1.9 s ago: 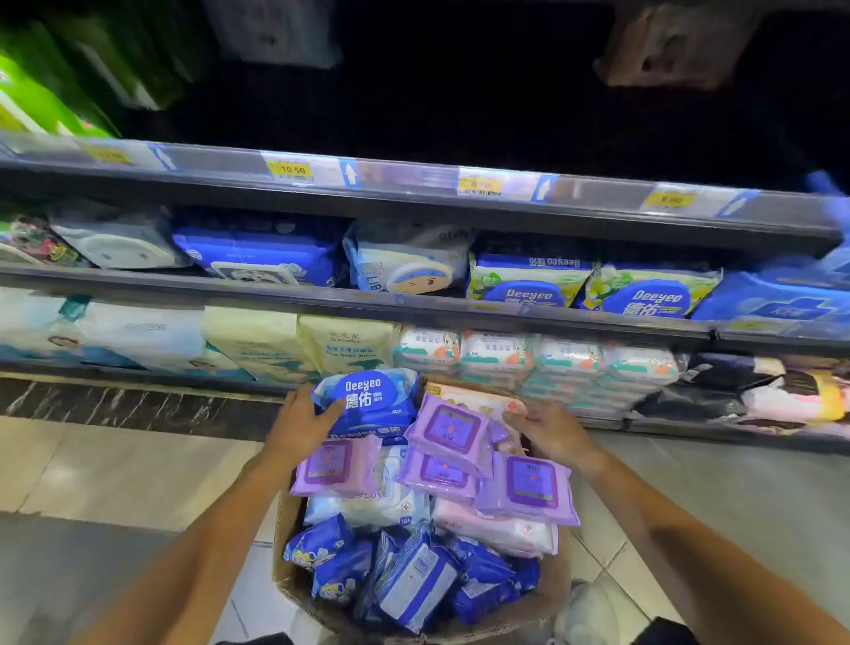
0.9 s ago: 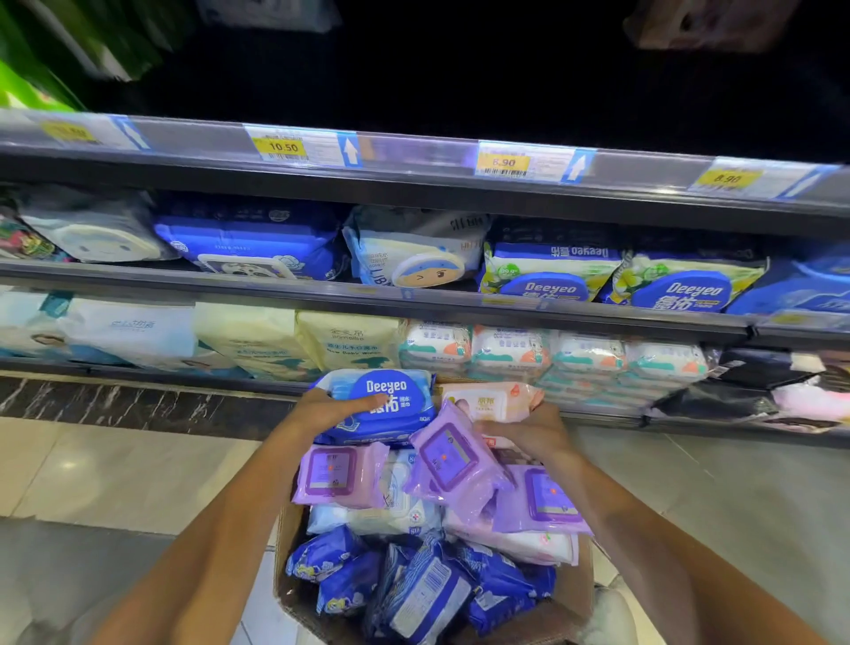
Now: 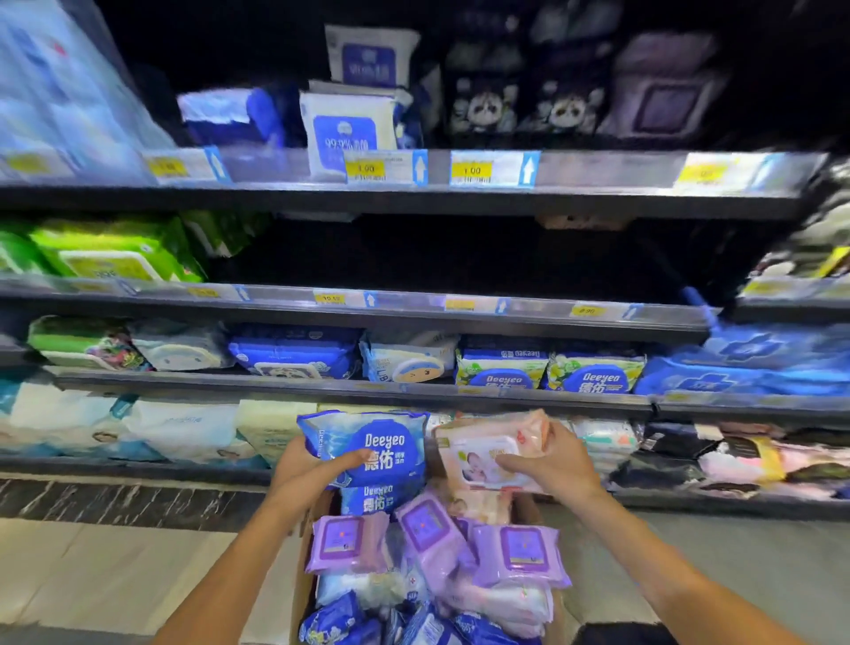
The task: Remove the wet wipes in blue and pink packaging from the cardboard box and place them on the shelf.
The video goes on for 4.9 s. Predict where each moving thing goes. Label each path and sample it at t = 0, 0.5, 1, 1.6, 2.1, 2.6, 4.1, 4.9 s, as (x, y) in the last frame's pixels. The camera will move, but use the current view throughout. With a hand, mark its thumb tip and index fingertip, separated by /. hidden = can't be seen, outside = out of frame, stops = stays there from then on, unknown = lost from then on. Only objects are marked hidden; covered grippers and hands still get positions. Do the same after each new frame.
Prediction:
blue Deeyeo wet wipes pack: (368, 447) (419, 348) (495, 283) (500, 265) (496, 250) (478, 264) (481, 259) (485, 250)
pink baby wipes pack: (491, 452) (589, 359) (643, 343) (657, 328) (649, 323) (625, 286) (597, 272) (596, 261)
left hand: (366, 467)/(348, 445) (431, 371)/(389, 344) (505, 286)/(479, 274) (504, 254)/(489, 264) (499, 233)/(470, 239) (478, 267)/(446, 245) (526, 322)/(507, 276) (524, 303)/(508, 269)
right hand: (500, 468)/(526, 444) (639, 382)/(668, 351) (707, 349)/(730, 325) (701, 323)/(710, 309) (695, 314)/(699, 304) (676, 262)/(662, 276) (583, 318)/(586, 291) (588, 287)/(595, 278)

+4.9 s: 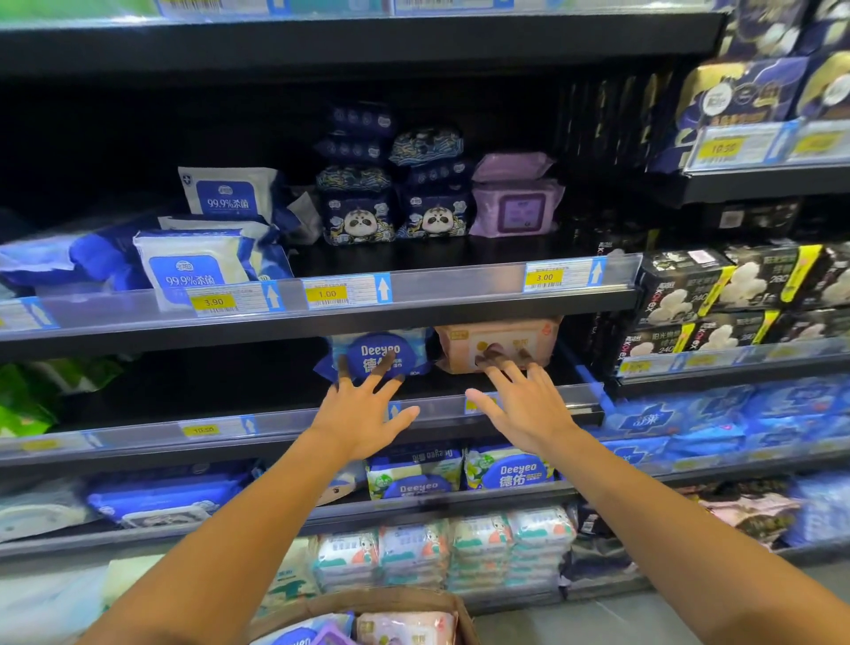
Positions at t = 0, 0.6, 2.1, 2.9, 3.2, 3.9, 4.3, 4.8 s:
blue Deeyeo wet wipes pack: (303, 634) (303, 634) outside outside outside outside outside (353, 478)
pink baby wipes pack: (405, 630) (405, 630) (404, 643) (384, 622) (374, 624) outside (458, 594) (560, 488)
left hand: (414, 410)/(400, 372) (366, 475)/(368, 430) outside (316, 635)/(289, 643) outside/(277, 627) outside outside/(230, 614) (358, 490)/(325, 451)
right hand: (473, 389)/(488, 371) (468, 477)/(471, 429) outside/(416, 619) (358, 642)/(387, 639) outside outside (475, 621)/(485, 584) (578, 512)/(582, 480)

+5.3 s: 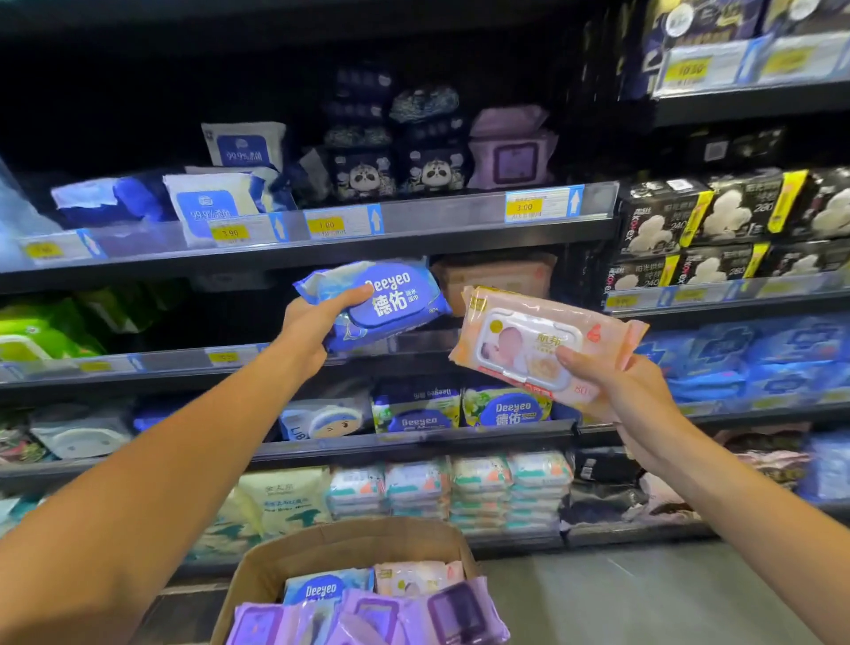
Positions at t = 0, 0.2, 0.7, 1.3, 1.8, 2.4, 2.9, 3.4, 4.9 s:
pink baby wipes pack: (545, 348) (535, 348) (522, 358) (524, 328) (505, 293) (501, 303) (504, 302) (500, 294) (497, 293)
left hand: (371, 293)/(358, 288) (369, 285)/(355, 289) (382, 313)/(337, 300) (472, 329)/(460, 298) (463, 314)/(450, 272) (464, 325)/(457, 289) (423, 370)/(408, 320) (418, 350)/(412, 312) (292, 572)/(297, 552)
right hand: (560, 355)/(561, 347) (550, 351)/(548, 342) (534, 363)/(533, 351) (536, 336)/(545, 317) (519, 314)/(545, 280) (534, 311)/(553, 289) (488, 352)/(489, 327) (479, 351)/(485, 315) (417, 560)/(415, 533)

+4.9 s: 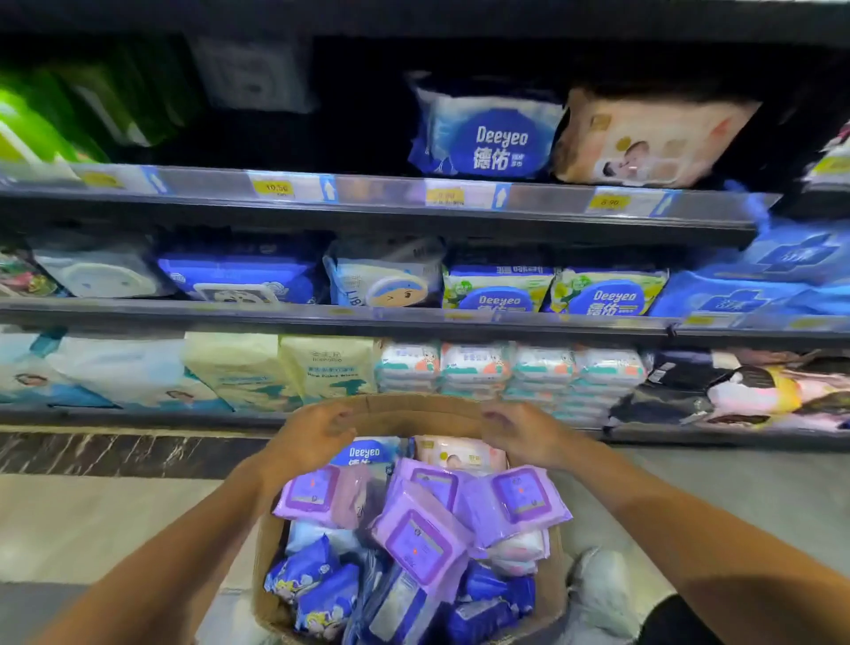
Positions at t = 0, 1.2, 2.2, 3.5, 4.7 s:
blue Deeyeo wet wipes pack: (367, 455) (364, 458) (379, 438) (427, 266) (522, 116)
pink baby wipes pack: (460, 455) (449, 458) (440, 437) (716, 350) (756, 310)
left hand: (352, 437)/(353, 419) (365, 453)/(335, 459) (393, 448)/(362, 442) (424, 287)/(390, 254) (519, 116)/(481, 102)
right hand: (486, 441)/(480, 414) (447, 453)/(478, 458) (427, 449)/(450, 432) (707, 365)/(724, 328) (756, 332)/(764, 293)

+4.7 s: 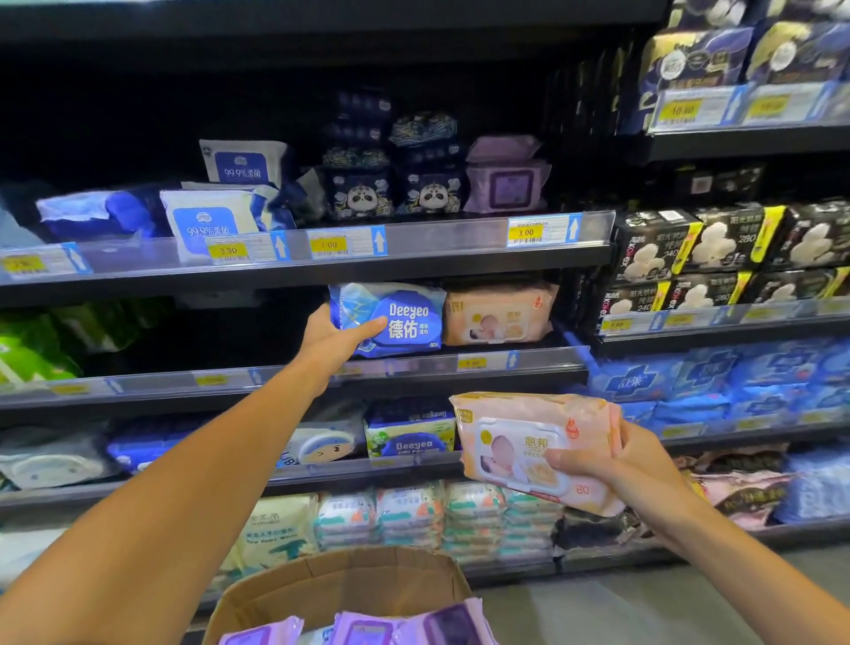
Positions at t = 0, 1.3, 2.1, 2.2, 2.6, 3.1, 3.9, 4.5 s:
blue Deeyeo wet wipes pack: (389, 319) (372, 332) stops
pink baby wipes pack: (537, 450) (507, 377) (494, 306) (495, 307) (495, 330) (498, 329) (504, 322) (504, 322)
left hand: (384, 321)/(363, 311) (478, 384)/(452, 356) (485, 319)/(440, 291) (487, 315)/(440, 291) (456, 341)/(447, 327) (404, 391)/(399, 351) (346, 451)/(352, 409) (271, 610)/(277, 571)
right hand: (552, 464)/(559, 431) (527, 395)/(546, 347) (535, 317)/(561, 277) (534, 314)/(560, 276) (530, 332)/(552, 303) (489, 387)/(491, 344) (464, 439)/(463, 390) (410, 569)/(405, 531)

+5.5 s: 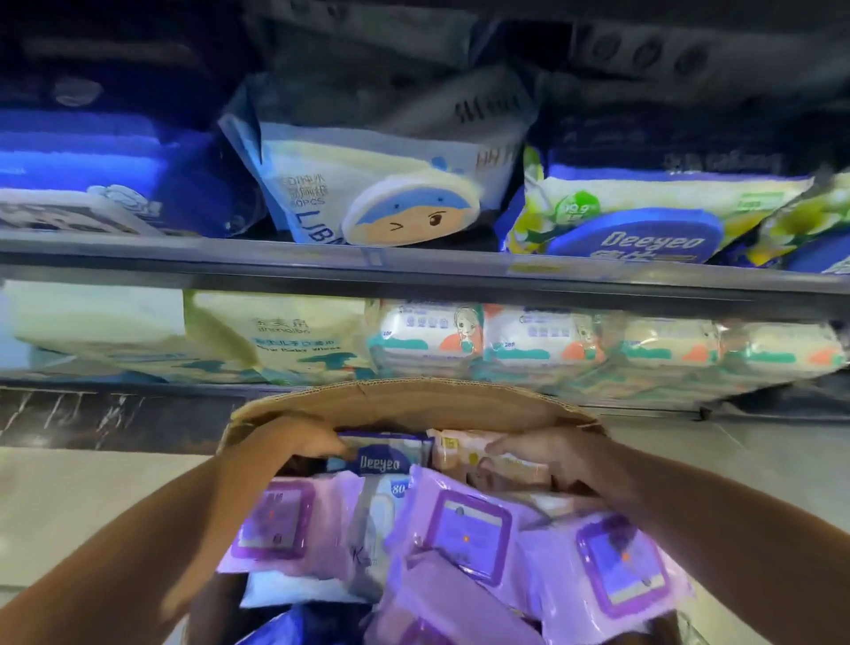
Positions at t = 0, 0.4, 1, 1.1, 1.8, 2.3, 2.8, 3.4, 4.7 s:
blue Deeyeo wet wipes pack: (381, 455) (379, 458) (377, 455) (376, 453) (360, 456) outside hidden hidden hidden
pink baby wipes pack: hidden hidden (471, 444) (471, 445) (528, 460) outside hidden hidden hidden
left hand: (367, 456)/(332, 452) (369, 472)/(345, 463) (378, 456)/(334, 448) (378, 470)/(360, 460) (360, 498)/(354, 448) outside unknown

